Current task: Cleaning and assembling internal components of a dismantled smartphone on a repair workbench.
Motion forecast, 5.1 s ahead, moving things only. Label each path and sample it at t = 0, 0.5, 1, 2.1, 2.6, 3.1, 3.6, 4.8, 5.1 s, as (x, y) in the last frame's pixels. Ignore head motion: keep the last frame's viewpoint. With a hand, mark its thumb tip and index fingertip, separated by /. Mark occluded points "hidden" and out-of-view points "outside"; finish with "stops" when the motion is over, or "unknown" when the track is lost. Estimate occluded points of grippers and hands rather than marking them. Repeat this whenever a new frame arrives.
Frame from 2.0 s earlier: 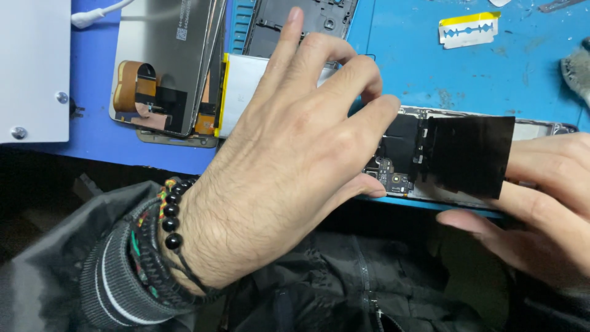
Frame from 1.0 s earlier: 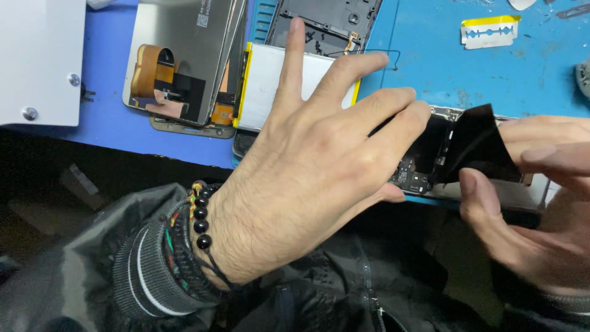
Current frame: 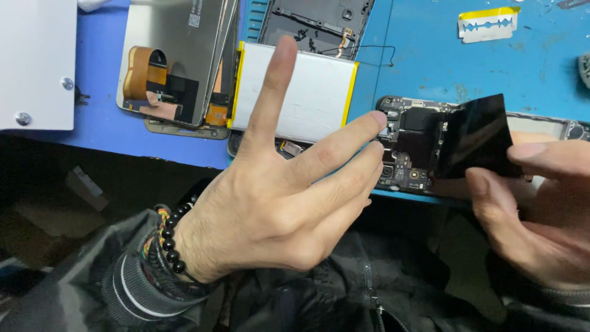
black flexible shielding sheet: (477, 138) (465, 138) (464, 140) (427, 139) (430, 134) (430, 140) (428, 149) (444, 151) (446, 151)
left hand: (342, 185)/(351, 176) (345, 173)/(363, 158) (357, 170)/(362, 155) (423, 160)/(429, 138) (427, 173)/(420, 138) (421, 175)/(414, 140) (407, 204)/(409, 139) (351, 188)/(362, 164) (352, 215)/(370, 158)
right hand: (484, 183)/(522, 147) (462, 174)/(486, 149) (461, 177)/(482, 157) (436, 186)/(467, 143) (432, 209)/(457, 153) (454, 203)/(469, 202) (453, 199)/(476, 185) (452, 204)/(472, 188) (452, 206)/(472, 191)

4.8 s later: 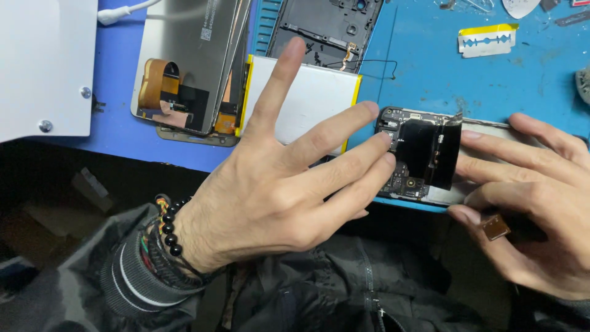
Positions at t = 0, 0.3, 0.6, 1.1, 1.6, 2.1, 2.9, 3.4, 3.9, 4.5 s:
black flexible shielding sheet: (447, 154) (449, 155) (451, 156) (460, 161) (453, 148) (438, 145) (446, 150) (444, 149) (443, 150) (451, 144)
left hand: (353, 191)/(364, 167) (353, 217)/(372, 162) (356, 201)/(370, 148) (354, 187)/(373, 147) (356, 193)/(376, 151) (359, 201)/(384, 156) (366, 198)/(396, 152) (369, 217)/(404, 159) (371, 218)/(392, 157) (309, 151)/(326, 141)
right hand: (455, 208)/(474, 191) (455, 210)/(474, 195) (453, 207)/(472, 197) (466, 214)/(478, 223) (461, 203)/(475, 186) (463, 214)/(477, 195) (467, 213)/(491, 207) (465, 215)/(487, 210) (452, 216)/(474, 211) (452, 216)/(458, 194)

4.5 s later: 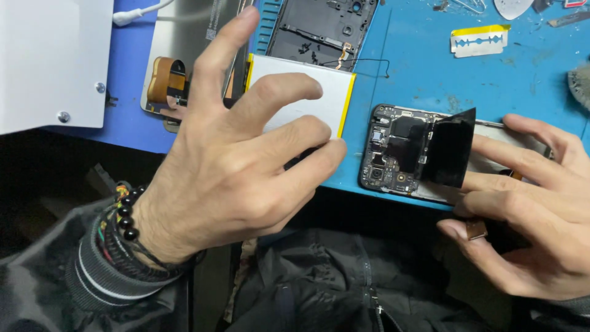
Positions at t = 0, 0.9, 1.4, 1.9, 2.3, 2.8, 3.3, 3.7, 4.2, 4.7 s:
black flexible shielding sheet: (450, 150) (451, 157) (450, 159) (452, 167) (453, 158) (443, 159) (446, 159) stops
left hand: (306, 156)/(323, 146) (337, 191)/(357, 166) (379, 214)/(376, 125) (379, 208)/(357, 148) (386, 201)/(362, 131) (398, 204)/(410, 118) (350, 148)/(414, 116) (374, 190)/(413, 122) (369, 192)/(409, 115) (383, 201)/(404, 124)
right hand: (451, 222)/(456, 200) (450, 227)/(458, 210) (447, 228)/(458, 210) (443, 234)/(459, 218) (446, 228)/(457, 206) (441, 232)/(462, 215) (446, 235)/(467, 218) (450, 239)/(467, 223) (451, 235)/(464, 225) (453, 235)/(459, 224)

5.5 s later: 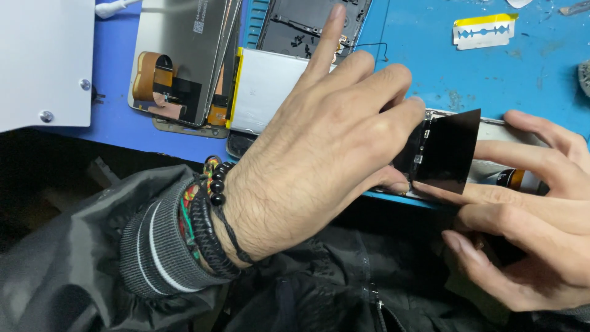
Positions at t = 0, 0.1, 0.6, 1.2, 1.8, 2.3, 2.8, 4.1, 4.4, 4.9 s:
black flexible shielding sheet: (449, 152) (450, 153) (448, 150) (461, 152) (494, 150) (479, 153) (478, 159) (462, 172) (460, 174) (466, 157)
left hand: (397, 190)/(407, 115) (398, 189)/(406, 117) (401, 186)/(407, 108) (331, 147)/(335, 128) (334, 163)/(343, 161) (338, 180)/(350, 160) (349, 185)/(336, 175) (404, 171)/(370, 142) (396, 159)/(379, 137) (394, 157)/(389, 119)
right hand: (455, 230)/(462, 222) (453, 231)/(463, 222) (453, 229)/(460, 217) (451, 211)/(501, 157) (443, 153)/(457, 155) (433, 154)/(447, 147) (458, 170)/(462, 153) (445, 188)/(448, 169) (444, 189)/(449, 174) (443, 175)/(446, 156)

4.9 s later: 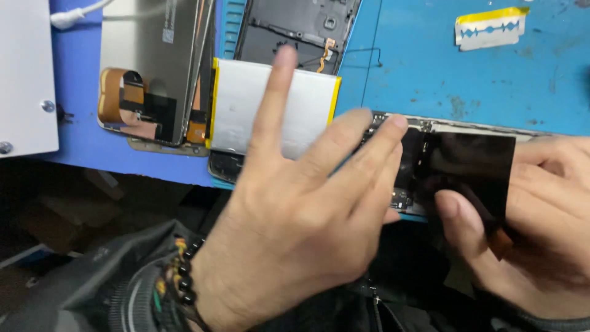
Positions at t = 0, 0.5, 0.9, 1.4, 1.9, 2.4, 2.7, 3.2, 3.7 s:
black flexible shielding sheet: (470, 175) (480, 158) (471, 159) (476, 157) (467, 158) (478, 152) (471, 158) (468, 173) (460, 205)
left hand: (390, 190)/(382, 146) (374, 194)/(385, 125) (394, 200)/(396, 126) (398, 157)/(380, 147) (398, 194)/(397, 136) (402, 157)/(389, 147) (396, 157)/(395, 118) (391, 231)/(389, 113) (385, 171)/(375, 146)
right hand: (445, 193)/(447, 174) (461, 182)/(458, 174) (448, 181)/(449, 174) (450, 180)/(452, 170) (450, 177)/(448, 166) (453, 177)/(452, 165) (452, 176)/(458, 174) (445, 186)/(451, 172) (448, 211)/(446, 180)

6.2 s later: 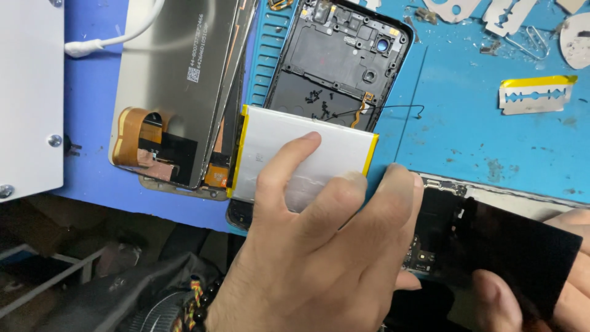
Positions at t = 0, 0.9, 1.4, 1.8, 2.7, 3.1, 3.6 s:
black flexible shielding sheet: (514, 258) (501, 253) (496, 250) (492, 247) (491, 252) (494, 253) (502, 255)
left hand: (410, 290)/(406, 212) (421, 233)/(401, 219) (421, 230)/(411, 211) (426, 237)/(420, 199) (433, 247)/(419, 212) (437, 262)/(439, 205) (435, 241)/(397, 236)
right hand: (486, 261)/(488, 234) (472, 259)/(494, 250) (470, 259)/(488, 246) (472, 260)/(483, 249) (477, 262)/(481, 250) (479, 261)/(484, 238) (480, 267)/(489, 250)

